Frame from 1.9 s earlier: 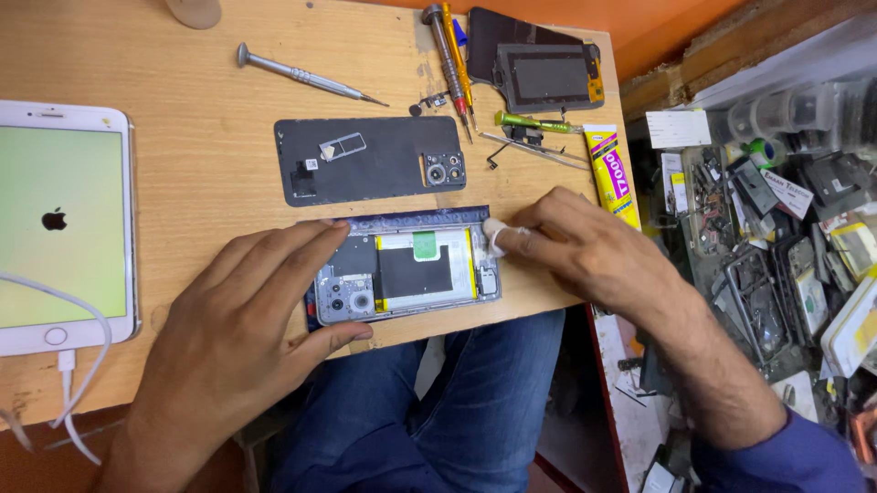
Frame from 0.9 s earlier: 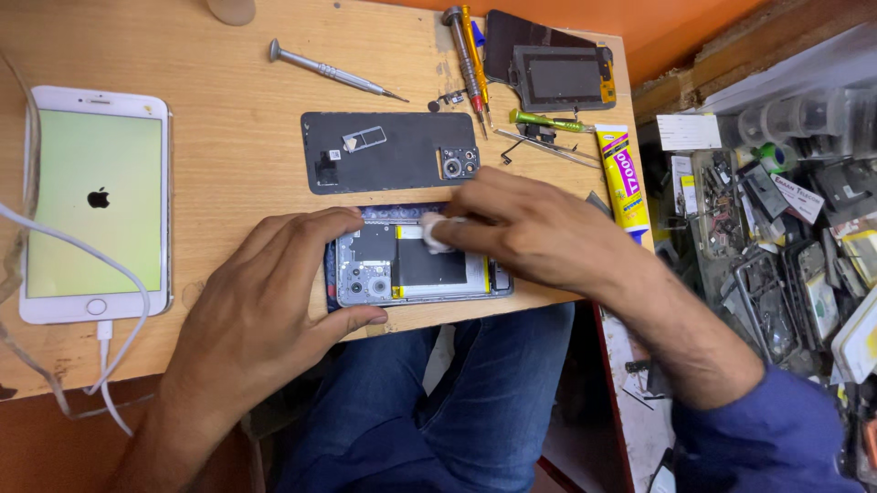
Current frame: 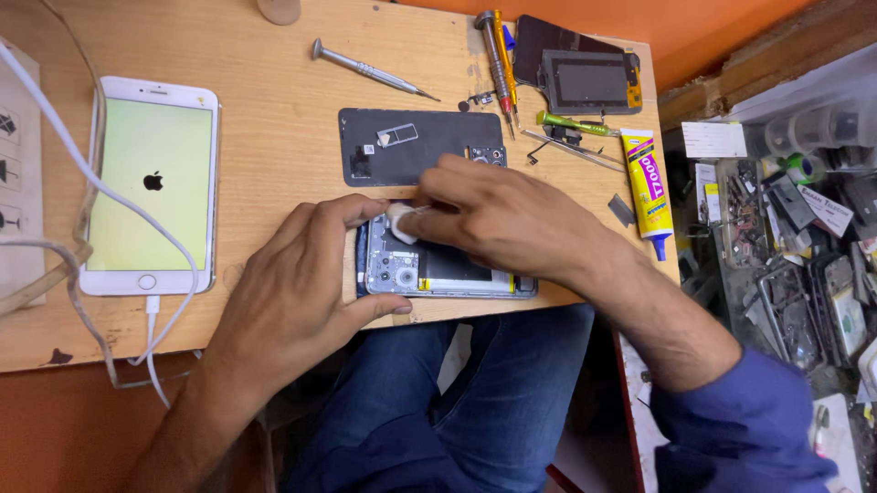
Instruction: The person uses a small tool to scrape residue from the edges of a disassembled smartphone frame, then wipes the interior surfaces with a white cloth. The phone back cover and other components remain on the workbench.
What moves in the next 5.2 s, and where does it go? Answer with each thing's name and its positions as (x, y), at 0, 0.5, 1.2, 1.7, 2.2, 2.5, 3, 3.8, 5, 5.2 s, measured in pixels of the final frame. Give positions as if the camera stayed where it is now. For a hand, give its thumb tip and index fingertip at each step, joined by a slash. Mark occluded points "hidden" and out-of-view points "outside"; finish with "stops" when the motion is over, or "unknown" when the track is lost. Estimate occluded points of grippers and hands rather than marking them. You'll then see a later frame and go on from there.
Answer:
opened smartphone frame with battery: (451, 256) (448, 268) (443, 267) (440, 263) (440, 261) (437, 259) (436, 262) (444, 263) (437, 263) (440, 270)
small white cloth: (401, 222) (435, 220) (437, 228) (396, 222) (404, 217) (460, 230) (423, 225) (484, 236) (373, 209) (415, 218)
left hand: (405, 307)/(363, 204) (409, 312)/(379, 197) (405, 321)/(383, 201) (406, 317)/(377, 197) (407, 320)/(369, 195) (404, 325)/(370, 201) (403, 325)/(361, 204) (407, 324)/(364, 205) (390, 302)/(353, 210) (391, 295)/(349, 212)
right hand: (445, 236)/(412, 220) (483, 242)/(445, 224) (480, 251)/(442, 231) (454, 242)/(408, 221) (475, 238)/(421, 220) (504, 246)/(461, 234) (465, 247)/(415, 228) (509, 250)/(461, 233) (437, 227)/(389, 216) (474, 235)/(417, 218)

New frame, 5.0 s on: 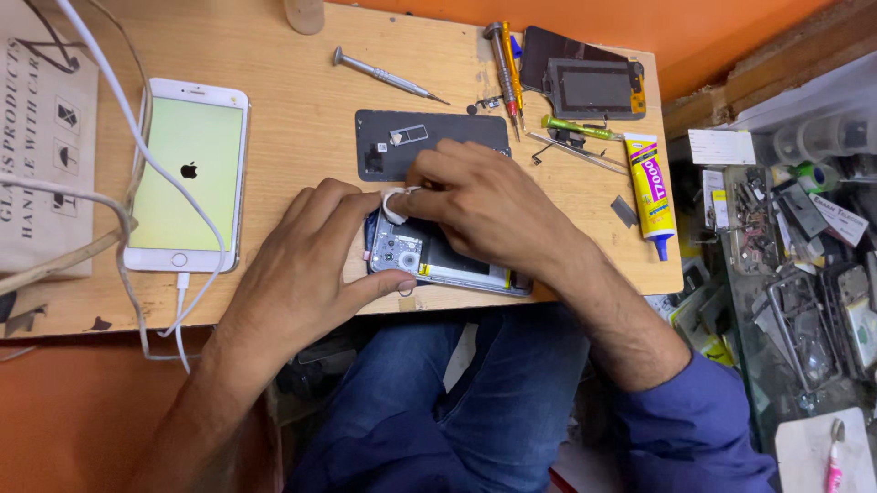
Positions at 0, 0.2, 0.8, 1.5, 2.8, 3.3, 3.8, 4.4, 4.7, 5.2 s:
opened smartphone frame with battery: (451, 252) (453, 259) (460, 248) (455, 254) (452, 251) (449, 251) (449, 239) (521, 281) (499, 270) (446, 266)
small white cloth: (395, 204) (432, 213) (484, 185) (541, 265) (531, 218) (535, 280) (500, 269) (539, 253) (497, 230) (460, 198)
dark blue bubble-wrap pad: (447, 244) (447, 244) (447, 244) (452, 235) (449, 232) (448, 234) (459, 240) (513, 273) (497, 263) (443, 257)
left hand: (408, 286)/(377, 202) (408, 280)/(374, 204) (409, 279)/(380, 206) (415, 245)/(385, 205) (421, 305)/(412, 212) (421, 299)/(406, 210) (438, 297)/(400, 207) (487, 371)/(505, 339) (516, 367)/(527, 350) (493, 348)/(504, 327)
right hand: (451, 222)/(409, 210) (485, 230)/(434, 213) (504, 204)/(479, 178) (538, 281)/(545, 258) (556, 242)/(538, 216) (557, 306)/(542, 279) (516, 278)/(516, 251) (551, 269)/(548, 247) (515, 251)/(504, 226) (488, 225)/(467, 196)

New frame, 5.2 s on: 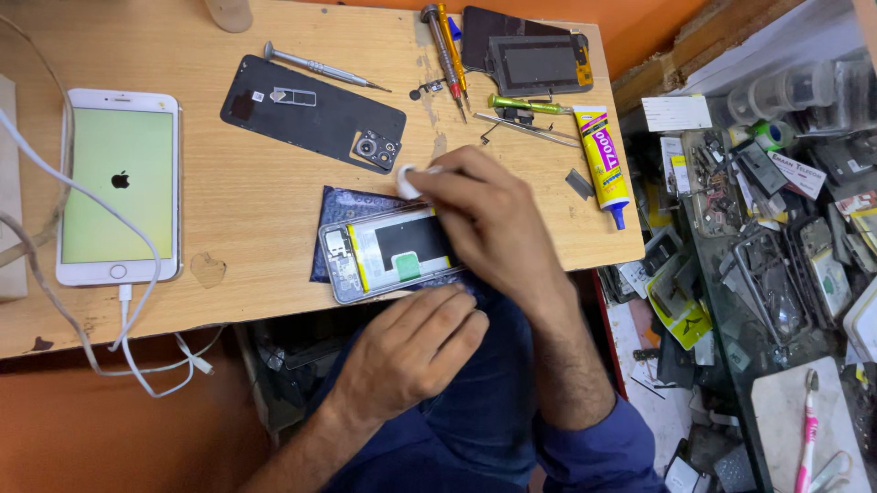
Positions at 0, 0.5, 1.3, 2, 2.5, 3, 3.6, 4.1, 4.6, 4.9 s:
opened smartphone frame with battery: (404, 252) (409, 243) (394, 239) (397, 236) (396, 236) (393, 234) stops
small white cloth: (408, 181) (487, 221) (456, 215) (463, 212) (444, 209) (440, 206) (363, 198) (360, 199) (353, 199) (423, 209)
left hand: (461, 329)/(468, 307) (394, 297)/(349, 228) (389, 287)/(401, 238) (392, 290)/(406, 241) (390, 286)/(406, 240) (387, 285)/(403, 239) (385, 284)/(400, 238) stops
right hand: (441, 206)/(415, 178) (492, 231)/(494, 208) (488, 227)/(456, 211) (506, 219)/(454, 207) (481, 219)/(433, 206) (477, 221)/(434, 205) (408, 218)/(375, 200) (422, 215)/(383, 201) (413, 218)/(375, 203) (458, 220)/(415, 208)

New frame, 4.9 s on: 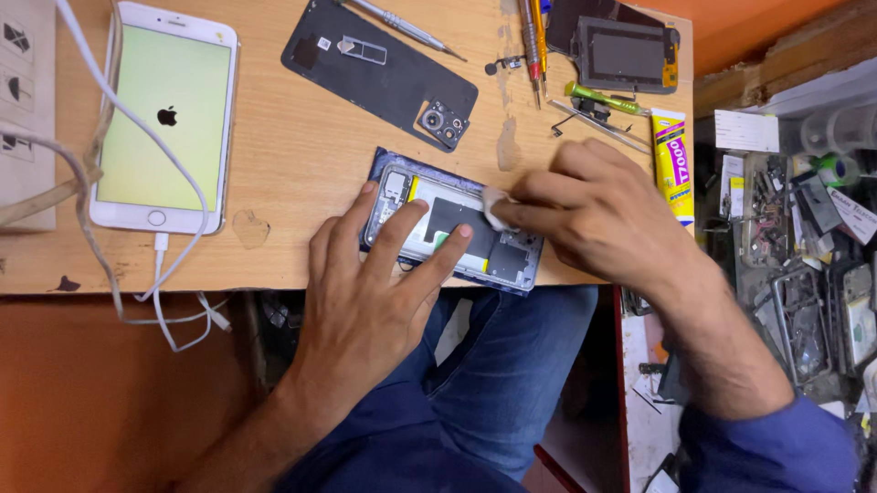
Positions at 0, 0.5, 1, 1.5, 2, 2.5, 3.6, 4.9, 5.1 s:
small white cloth: (495, 207) (482, 198) (453, 191) (402, 180) (398, 178) (413, 183) (388, 182) (424, 192) (374, 180)
right hand: (529, 226)/(487, 204) (512, 218)/(462, 194) (494, 215)/(452, 191) (457, 212)/(413, 183) (447, 203)/(409, 179) (450, 200)/(415, 180) (432, 204)/(400, 183) (452, 205)/(402, 180) (436, 205)/(389, 179)

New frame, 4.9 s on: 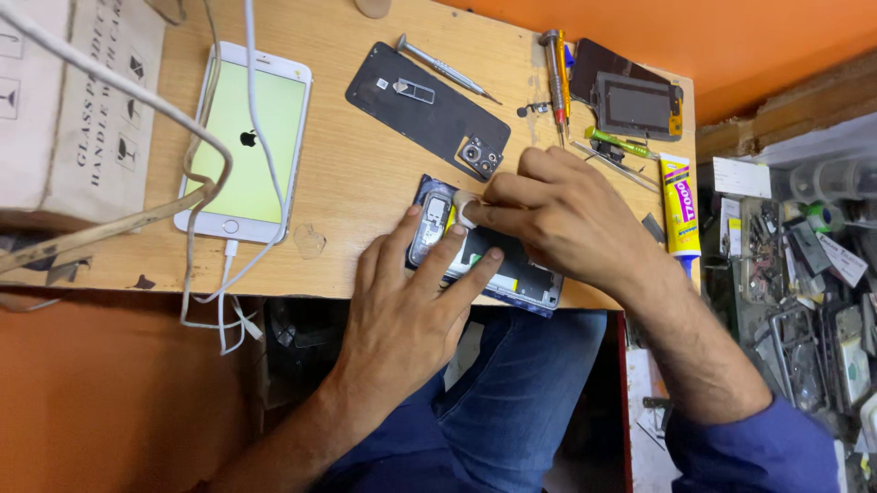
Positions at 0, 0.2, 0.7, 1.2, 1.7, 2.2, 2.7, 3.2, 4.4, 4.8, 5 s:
opened smartphone frame with battery: (486, 251) (485, 248) (489, 248) (485, 245) (482, 244) (485, 247) (484, 248) (483, 250) (516, 269) (513, 265) (520, 267)
small white cloth: (466, 208) (421, 197) (433, 222) (423, 219) (418, 203) (420, 213) (421, 216) (428, 205) (620, 252) (592, 253) (579, 247)
left hand: (468, 292)/(497, 253) (467, 295)/(495, 254) (471, 297)/(473, 276) (466, 294)/(471, 261) (467, 288)/(470, 258) (471, 295)/(467, 247) (465, 294)/(471, 266) (469, 299)/(474, 270) (473, 319)/(474, 254) (497, 300)/(502, 241) (525, 265)/(522, 226)
right hand: (490, 221)/(447, 197) (474, 222)/(434, 196) (474, 258)/(440, 220) (442, 240)/(424, 210) (439, 234)/(429, 207) (437, 247)/(421, 213) (443, 247)/(425, 212) (445, 237)/(429, 206) (620, 271)/(622, 248) (596, 270)/(600, 246) (585, 268)/(588, 246)

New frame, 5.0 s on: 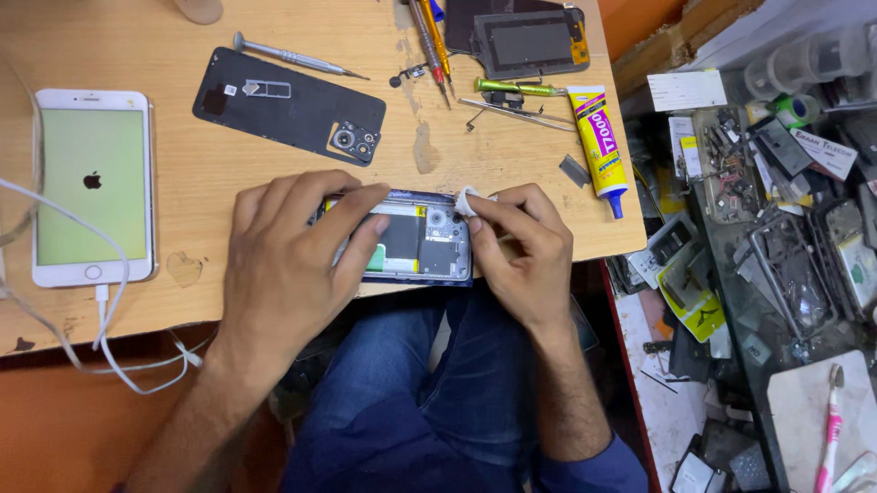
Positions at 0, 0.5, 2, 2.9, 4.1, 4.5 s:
small white cloth: (466, 201) (467, 202) (504, 227) (459, 241) (448, 214) (458, 226)
left hand: (391, 235)/(380, 195) (389, 195)/(383, 190) (414, 278)/(370, 192) (406, 277)/(359, 195) (411, 288)/(361, 196) (410, 285)/(361, 196)
right hand: (479, 221)/(474, 198) (478, 222)/(476, 197) (505, 240)/(507, 220) (484, 278)/(458, 233) (472, 250)/(460, 216) (477, 258)/(464, 223)

